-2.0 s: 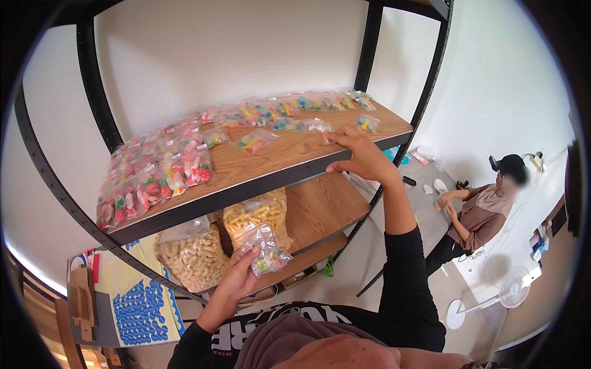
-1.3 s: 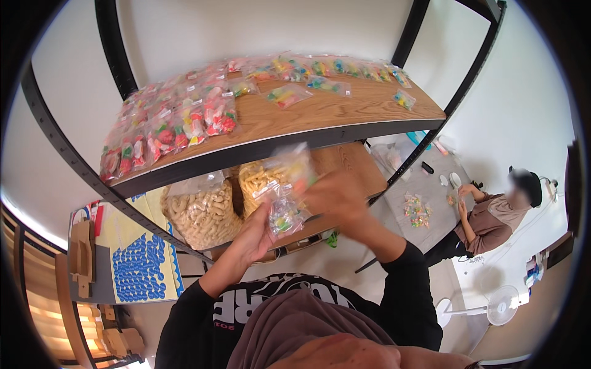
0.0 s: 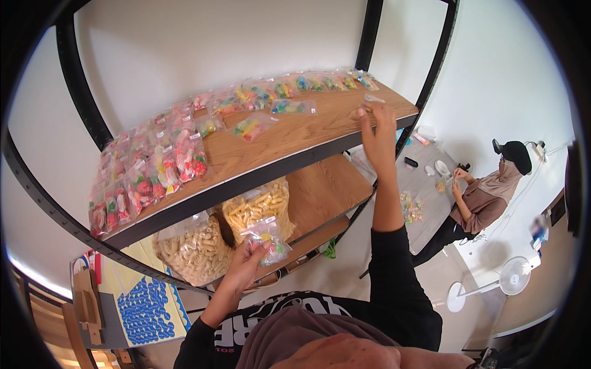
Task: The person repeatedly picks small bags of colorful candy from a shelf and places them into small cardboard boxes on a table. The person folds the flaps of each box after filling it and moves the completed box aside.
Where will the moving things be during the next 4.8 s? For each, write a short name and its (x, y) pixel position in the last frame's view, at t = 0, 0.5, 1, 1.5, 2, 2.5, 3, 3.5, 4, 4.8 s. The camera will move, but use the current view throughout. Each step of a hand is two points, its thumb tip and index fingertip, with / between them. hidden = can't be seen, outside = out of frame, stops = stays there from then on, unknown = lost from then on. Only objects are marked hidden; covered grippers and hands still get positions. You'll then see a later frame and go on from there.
bunch of small candy bags: (268, 242) (266, 237) (258, 238) (254, 245) (259, 247) (248, 266) (178, 314) outside outside (89, 342)
small bag of blue and yellow candy: (371, 103) (337, 139) hidden hidden hidden hidden hidden hidden hidden hidden
small bag of blue and green candy: (294, 107) (294, 107) (294, 107) (298, 112) (306, 118) (314, 149) (182, 319) outside outside (83, 320)
left hand: (266, 243)/(269, 239) (261, 237)/(273, 229) (244, 238)/(264, 226) (239, 247)/(258, 233) (244, 249)/(258, 234) (235, 270)/(246, 247) (171, 308)/(182, 298) outside/(150, 357) outside/(128, 366) (88, 341)/(89, 336)
right hand: (360, 111)/(363, 103) (348, 161)/(341, 149) (304, 225)/(298, 217) (308, 126)/(305, 121) (318, 124)/(315, 106) (334, 165)/(326, 142) (200, 332)/(181, 316) (145, 361)/(143, 354) (123, 366)/(121, 360) (89, 323)/(85, 311)

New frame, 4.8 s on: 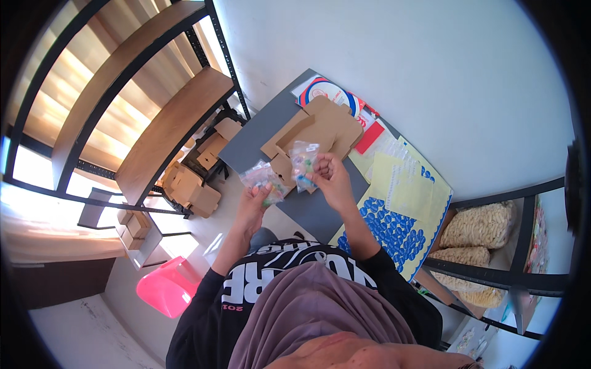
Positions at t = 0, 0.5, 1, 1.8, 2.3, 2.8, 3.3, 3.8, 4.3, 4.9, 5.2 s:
bunch of small candy bags: (264, 183) (255, 128) (264, 114) (257, 107) (272, 116) (277, 122) (273, 114) (282, 120) (278, 120) (283, 128) (279, 121)
small bag of blue and green candy: (304, 165) (300, 146) (304, 146) (302, 151) hidden hidden hidden hidden hidden hidden hidden
left hand: (268, 184)/(270, 175) (259, 130)/(264, 125) (268, 118)/(276, 114) (260, 112)/(268, 107) (276, 119)/(287, 122) (278, 120)/(292, 125) (273, 112)/(286, 116) (281, 126)/(295, 130) (277, 126)/(291, 121) (278, 136)/(295, 118) (278, 135)/(294, 111)
right hand: (306, 175)/(316, 158) (302, 153)/(315, 144) (307, 162)/(320, 151) (314, 167)/(317, 163) (282, 133)/(289, 131) (307, 141)/(310, 143) (309, 158)/(320, 154) (283, 135)/(292, 135) (317, 169)/(328, 165) (284, 147)/(291, 145) (313, 155)/(323, 156)

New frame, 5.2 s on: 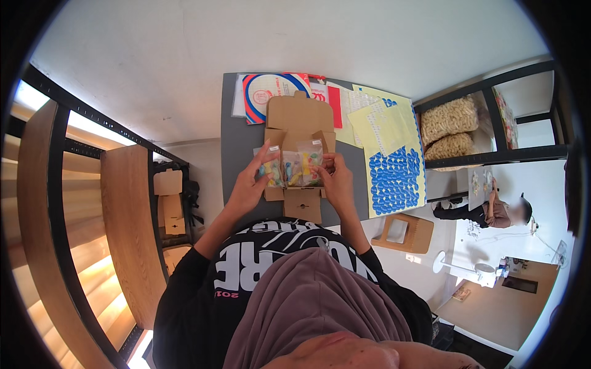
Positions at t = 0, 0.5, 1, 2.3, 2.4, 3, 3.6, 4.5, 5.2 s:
bunch of small candy bags: (269, 166) (304, 168) (305, 166) (299, 167) (299, 167) (299, 167) (299, 167) hidden hidden
small bag of multicolored candy: hidden hidden hidden hidden hidden hidden hidden (515, 133) (516, 156)
left hand: (271, 176)/(268, 141) (297, 174)/(307, 149) (295, 175)/(304, 158) (369, 227)/(373, 212) (373, 231)/(377, 217) (415, 222)/(417, 213) (449, 200)/(453, 195) (467, 178)/(470, 172) (493, 176)/(494, 170)
right hand: (315, 167)/(322, 160) (319, 173)/(322, 166) (313, 181)/(314, 176) (392, 237)/(395, 234) (395, 241)/(398, 238) (419, 241)/(423, 237) (462, 204)/(465, 200) (515, 139)/(514, 135) (514, 166)/(516, 163)

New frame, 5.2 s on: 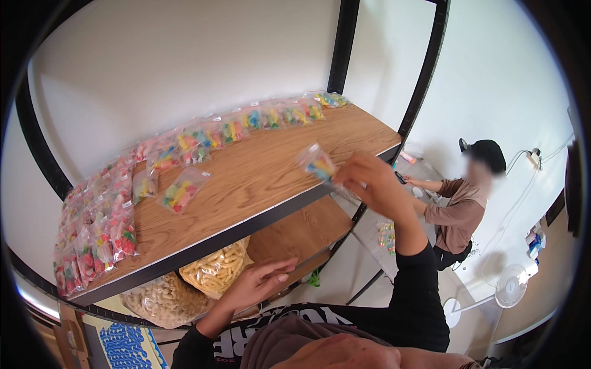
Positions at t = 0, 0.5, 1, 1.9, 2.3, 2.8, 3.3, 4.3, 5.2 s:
small bag of multicolored candy: (319, 165) (283, 260) (281, 262) (292, 259) (290, 269) (271, 269) (258, 270) (168, 357) hidden
small bag of yellow and green candy: (313, 111) (313, 111) (334, 122) (304, 274) (300, 277) (277, 276) (263, 277) (170, 366) hidden
small clear candy bag: hidden hidden hidden hidden hidden (297, 108) (309, 136) (160, 367) hidden
left hand: (286, 277)/(292, 258) (280, 260)/(290, 246) (277, 258)/(288, 247) (292, 254)/(305, 246) (295, 262)/(304, 253) (273, 263)/(284, 255) (253, 262)/(267, 256) (174, 359)/(168, 341) unknown
right hand: (343, 194)/(338, 182) (320, 172)/(315, 165) (330, 139)/(329, 126) (320, 259)/(314, 245) (294, 255)/(301, 253) (300, 175)/(300, 164) (314, 165)/(313, 137) (190, 356)/(173, 350) unknown

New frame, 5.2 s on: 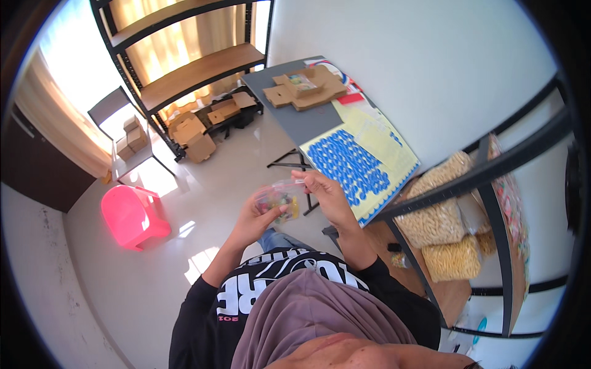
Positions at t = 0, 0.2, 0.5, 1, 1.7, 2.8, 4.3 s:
small bag of multicolored candy: (273, 202) (237, 172) (227, 129) (249, 105) (274, 74) (288, 84) (324, 116)
small bag of yellow and green candy: (280, 204) (243, 174) (233, 133) (253, 111) (273, 79) (303, 98) (300, 101)
small clear candy bag: (289, 197) (251, 161) (243, 116) (300, 90) (307, 82) hidden hidden
small cardboard box: (301, 87) (301, 87) (301, 87) (301, 87) (301, 87) (301, 87) (303, 104)
left hand: (285, 206)/(284, 189) (248, 172)/(243, 158) (238, 128)/(234, 120) (250, 98)/(255, 98) (276, 66)/(282, 67) (290, 70)/(295, 75) (306, 84)/(309, 91)
right hand: (301, 183)/(296, 175) (260, 174)/(258, 157) (249, 135)/(248, 120) (298, 106)/(311, 94) (305, 98)/(313, 94) (298, 89)/(305, 89) (325, 102)/(321, 109)

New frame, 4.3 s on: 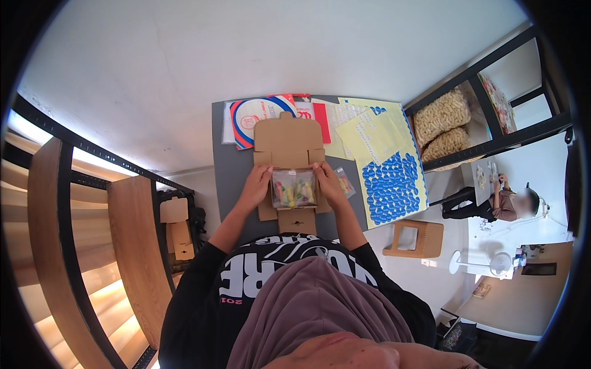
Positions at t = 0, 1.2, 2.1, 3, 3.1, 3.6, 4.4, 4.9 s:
left hand: (269, 168)/(276, 167) (274, 173)/(273, 166) (278, 195)/(273, 163) (286, 218)/(276, 172) unknown
right hand: (315, 164)/(311, 168) (319, 172)/(315, 172) (314, 189)/(317, 172) (301, 216)/(295, 198) (302, 216)/(294, 198) (303, 214)/(294, 199) (308, 209)/(307, 190) (311, 208)/(313, 194)

